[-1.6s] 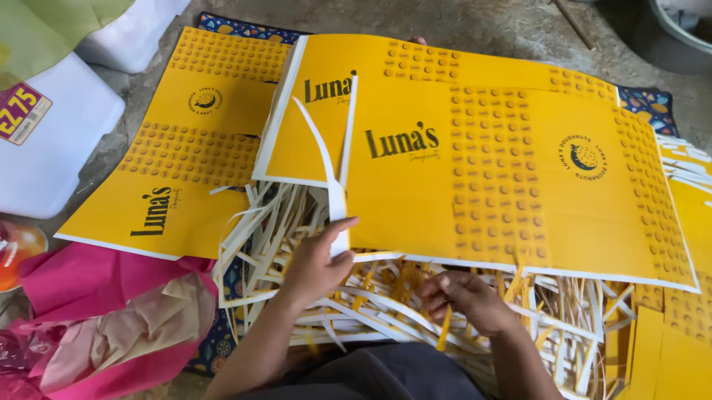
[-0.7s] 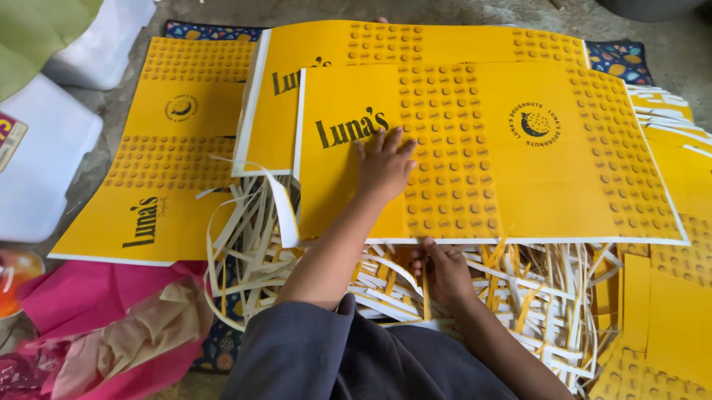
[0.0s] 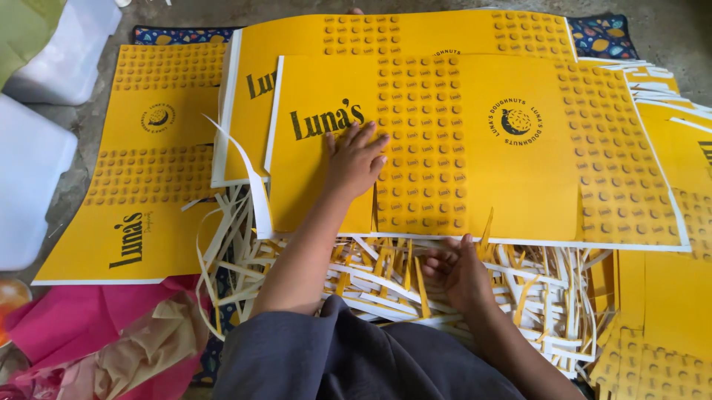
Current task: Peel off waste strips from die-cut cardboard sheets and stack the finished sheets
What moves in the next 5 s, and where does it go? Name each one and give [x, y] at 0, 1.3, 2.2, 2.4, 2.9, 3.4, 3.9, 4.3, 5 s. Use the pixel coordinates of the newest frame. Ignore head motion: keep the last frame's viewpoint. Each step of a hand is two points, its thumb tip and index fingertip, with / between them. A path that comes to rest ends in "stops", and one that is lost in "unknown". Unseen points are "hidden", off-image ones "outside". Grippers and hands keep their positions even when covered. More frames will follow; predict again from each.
yellow printed cardboard sheet: [462, 147] [461, 155] [448, 154] [432, 150] [409, 155] [396, 162] stops
white cardboard waste strip: [456, 238] [451, 250] [440, 259] [435, 248] [433, 253] [461, 303] [486, 309] [502, 315] [489, 325]
left hand: [382, 157]/[388, 138] [379, 151]/[387, 134] [362, 152]/[369, 135] [343, 152]/[352, 135] [400, 153]/[405, 124] [444, 164]/[444, 136] [433, 170]/[438, 143] [435, 171]/[438, 145] [428, 173]/[435, 151]
right hand: [471, 237]/[446, 242] [450, 244]/[441, 257] [490, 259]/[477, 261] [503, 255]/[490, 265] [508, 261]/[507, 277] [485, 306]/[480, 317] [573, 299]/[567, 301] [565, 305]/[561, 311] [563, 291]/[552, 293]

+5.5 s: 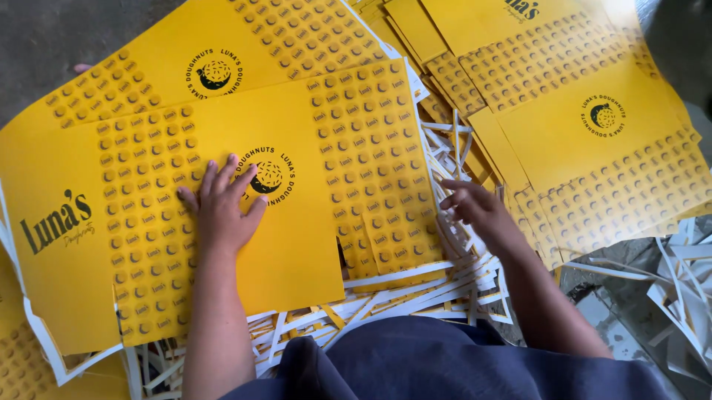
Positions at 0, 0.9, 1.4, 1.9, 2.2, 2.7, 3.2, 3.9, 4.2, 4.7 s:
yellow printed cardboard sheet: [220, 209] [226, 213] [226, 214] [229, 218] [223, 223] [220, 222] [222, 198] [565, 68] [541, 90] [524, 81]
white cardboard waste strip: [406, 273] [406, 278] [403, 258] [395, 229] [403, 254] [399, 256] hidden hidden hidden hidden
left hand: [263, 196]/[255, 170] [265, 201]/[258, 171] [265, 203]/[259, 173] [264, 205]/[259, 174] [266, 206]/[260, 177] [262, 189]/[253, 164] [311, 200]/[302, 163] [358, 234]/[363, 200] [358, 233]/[362, 197] [342, 229]/[342, 197]
right hand: [458, 193]/[445, 184] [433, 185]/[429, 188] [423, 164]/[432, 169] [417, 105]/[415, 110] [421, 111]/[418, 116] [448, 136]/[452, 123] [434, 166]/[439, 172] [616, 239]/[612, 240] [605, 243]/[606, 250] [518, 221]/[553, 195]

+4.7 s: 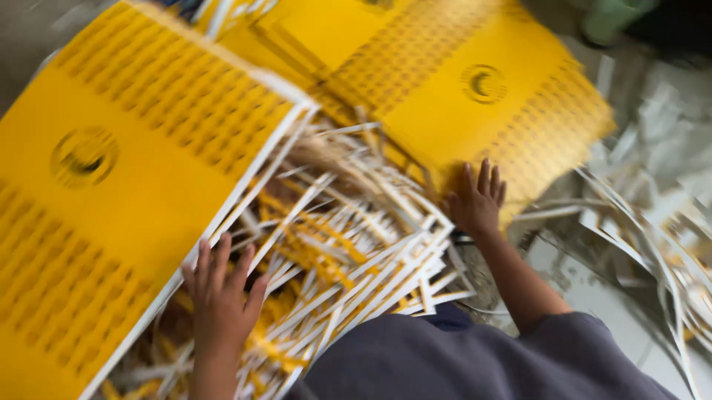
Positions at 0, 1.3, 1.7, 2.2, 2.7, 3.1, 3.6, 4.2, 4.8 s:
yellow printed cardboard sheet: [72, 228] [81, 240] [74, 244] [29, 212] [111, 217] [103, 211] [111, 195] [123, 170] [134, 164]
white cardboard waste strip: hidden [159, 330] [152, 335] [36, 303] [195, 315] [199, 293] [157, 271] [129, 299] [105, 326]
left hand: [267, 278]/[252, 248] [123, 399]/outside outside outside outside outside outside/[157, 388] outside outside
right hand: [446, 198]/[467, 165] [186, 301]/[149, 288] [158, 283]/[164, 287] [77, 239]/[94, 234] [244, 201]/[239, 211] [157, 216]/[137, 209] [89, 299]/[46, 291] [99, 296]/[70, 291] [82, 295]/[61, 280]

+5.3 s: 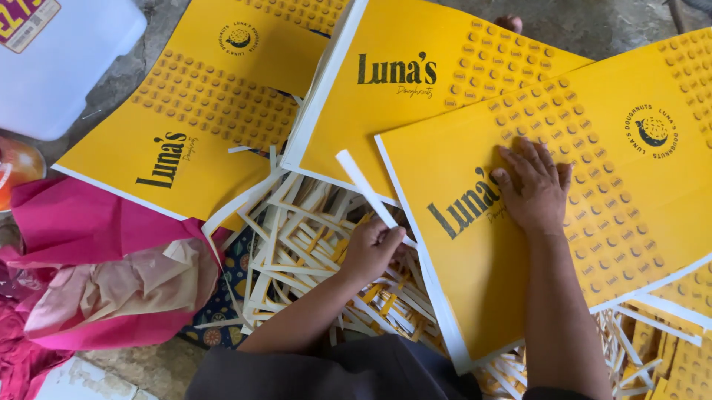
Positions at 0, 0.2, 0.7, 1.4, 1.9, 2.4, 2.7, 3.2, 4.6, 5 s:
yellow printed cardboard sheet: [612, 187] [617, 191] [625, 201] [633, 216] [642, 222] [646, 217] [647, 220] [641, 236] [572, 268] [582, 284]
white cardboard waste strip: [629, 297] [625, 303] [622, 313] [620, 327] [598, 321] [591, 315] [589, 316] [573, 325] [496, 360] [504, 378]
left hand: [403, 229]/[396, 245] [387, 223]/[388, 230] [400, 235]/[394, 248] [391, 234]/[383, 245] [430, 217]/[426, 193] [507, 189]/[504, 151] [508, 188]/[507, 148] [500, 187]/[504, 146] [574, 232]/[574, 183] [575, 242]/[575, 194]
right hand: [494, 169]/[503, 149] [498, 164]/[507, 145] [509, 155]/[516, 139] [550, 144]/[544, 134] [463, 304]/[435, 295] [482, 282]/[457, 286] [467, 281]/[455, 295] [520, 304]/[500, 304] [533, 365]/[505, 362] [529, 385]/[505, 387]

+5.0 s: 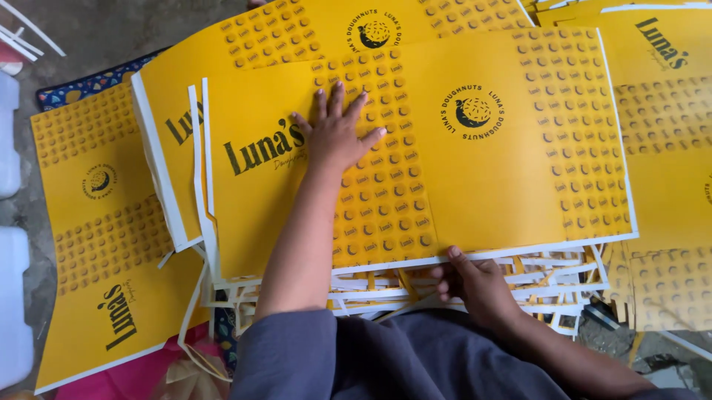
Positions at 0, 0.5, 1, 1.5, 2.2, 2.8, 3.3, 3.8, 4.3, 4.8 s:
yellow printed cardboard sheet: [421, 150] [401, 160] [355, 166] [350, 166] [344, 173] [340, 170] [342, 176] [346, 181] [352, 190] [365, 193]
white cardboard waste strip: [434, 260] [429, 270] [413, 275] [447, 269] [470, 283] [495, 260] [506, 261] [517, 255] [469, 260] [444, 268]
left hand: [384, 127]/[364, 92] [375, 141]/[359, 101] [350, 120]/[333, 109] [415, 116]/[393, 81] [412, 123]/[394, 88] [411, 120]/[390, 84] [410, 124]/[391, 88] [410, 125]/[386, 88] stops
right hand: [451, 250]/[441, 266] [475, 266]/[439, 279] [545, 258]/[526, 250] [602, 208]/[592, 210] [608, 217]/[602, 230] [604, 153]/[596, 154] [604, 145]/[591, 146] [608, 106]/[599, 107] [580, 45]/[572, 57] [587, 158]/[589, 150]

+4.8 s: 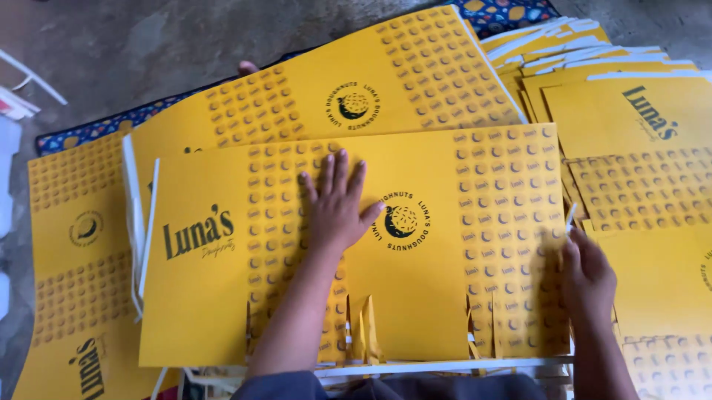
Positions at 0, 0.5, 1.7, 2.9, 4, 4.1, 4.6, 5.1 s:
yellow printed cardboard sheet: [350, 247] [377, 194] [633, 206] stops
left hand: [383, 203]/[361, 160] [456, 316]/[456, 255] [467, 277]/[473, 238] [313, 281]/[301, 252] [301, 269]/[301, 267] [304, 274]/[300, 262] [297, 268]/[299, 260] [301, 267]/[304, 256]
right hand: [569, 246]/[572, 234] [629, 275]/[620, 275] [694, 381]/outside [342, 264]/[327, 231] [350, 242]/[336, 223] [352, 241]/[338, 221] [357, 245]/[345, 227] [350, 243]/[348, 232]

